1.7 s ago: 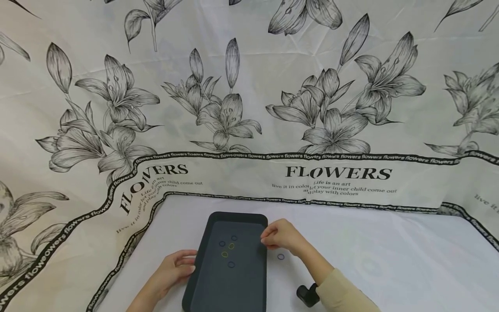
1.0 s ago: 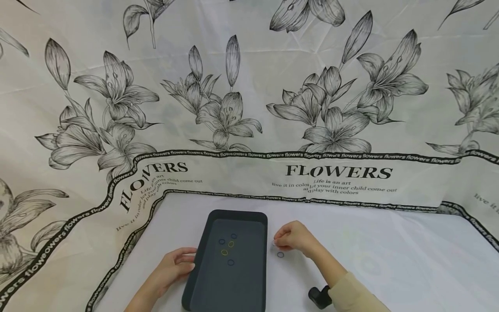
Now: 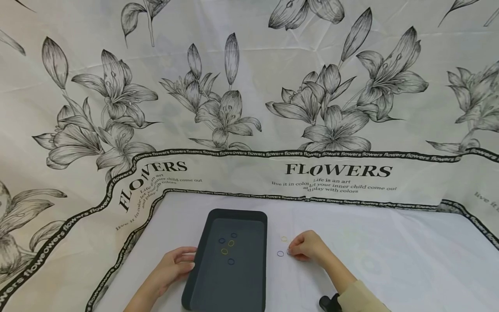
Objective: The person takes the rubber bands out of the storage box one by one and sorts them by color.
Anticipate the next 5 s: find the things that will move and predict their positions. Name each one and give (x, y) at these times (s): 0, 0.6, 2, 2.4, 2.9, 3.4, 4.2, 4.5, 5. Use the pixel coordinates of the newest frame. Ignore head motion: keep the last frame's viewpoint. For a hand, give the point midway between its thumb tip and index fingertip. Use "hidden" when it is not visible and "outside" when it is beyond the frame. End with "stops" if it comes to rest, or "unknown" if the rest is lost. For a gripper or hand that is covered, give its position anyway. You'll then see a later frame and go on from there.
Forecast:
right hand: (297, 250) (297, 251) (278, 232) (258, 235) (237, 242) (233, 250) (239, 260) stops

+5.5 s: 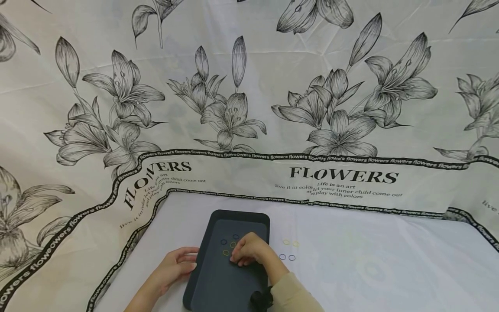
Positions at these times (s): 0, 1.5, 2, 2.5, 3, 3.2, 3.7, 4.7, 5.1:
purple rubber band: (232, 262) (245, 248) (254, 247) (265, 244) (280, 247) (286, 248) (299, 253) (301, 260) (301, 261)
right hand: (240, 258) (252, 245) (262, 242) (273, 243) (288, 245) (293, 245) (307, 253) (310, 259) (311, 258)

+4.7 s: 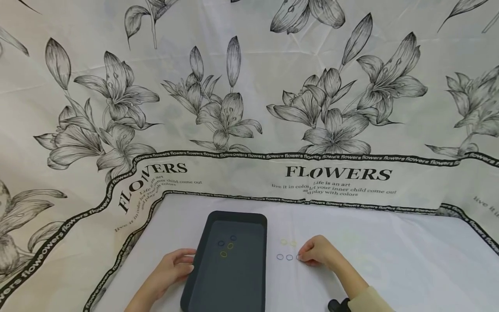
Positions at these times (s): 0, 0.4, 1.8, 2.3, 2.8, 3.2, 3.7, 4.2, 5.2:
right hand: (307, 257) (309, 257) (261, 233) (242, 238) (238, 243) stops

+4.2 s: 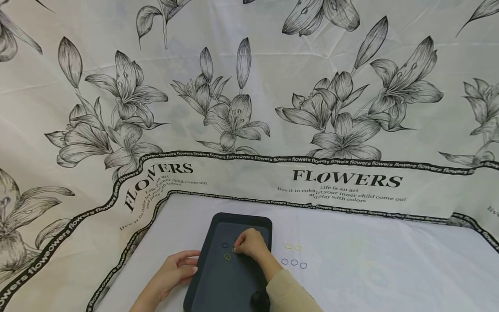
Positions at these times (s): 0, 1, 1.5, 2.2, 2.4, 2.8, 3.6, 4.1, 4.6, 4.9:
yellow rubber band: (235, 250) (233, 248) (235, 245) (251, 240) (255, 238) (263, 237) (283, 236) (294, 238) (303, 240) (308, 242)
right hand: (243, 249) (241, 247) (243, 241) (259, 236) (263, 235) (271, 234) (288, 232) (299, 232) (309, 234) (313, 236)

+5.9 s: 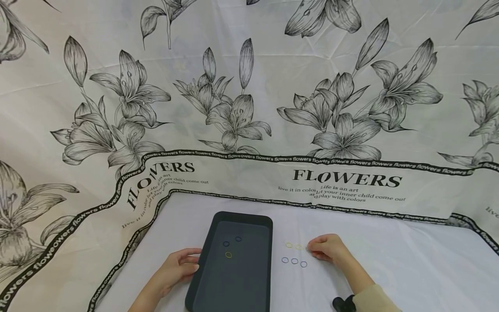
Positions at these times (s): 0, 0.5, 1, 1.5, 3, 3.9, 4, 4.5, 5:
right hand: (315, 246) (315, 247) (315, 242) (302, 230) (241, 247) (237, 256) (236, 256) (237, 252) (240, 245)

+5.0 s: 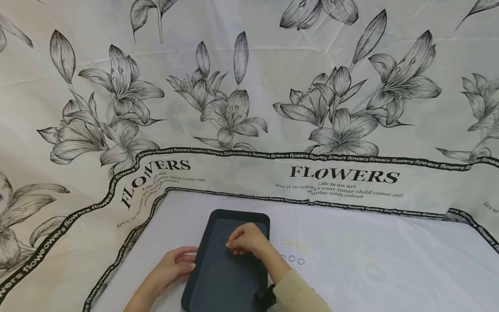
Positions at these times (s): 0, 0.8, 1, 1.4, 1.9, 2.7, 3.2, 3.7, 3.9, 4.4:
yellow rubber band: (228, 245) (245, 238) (251, 237) (274, 232) (293, 236) (312, 245) stops
right hand: (236, 243) (255, 236) (261, 234) (282, 232) (300, 235) (321, 243) stops

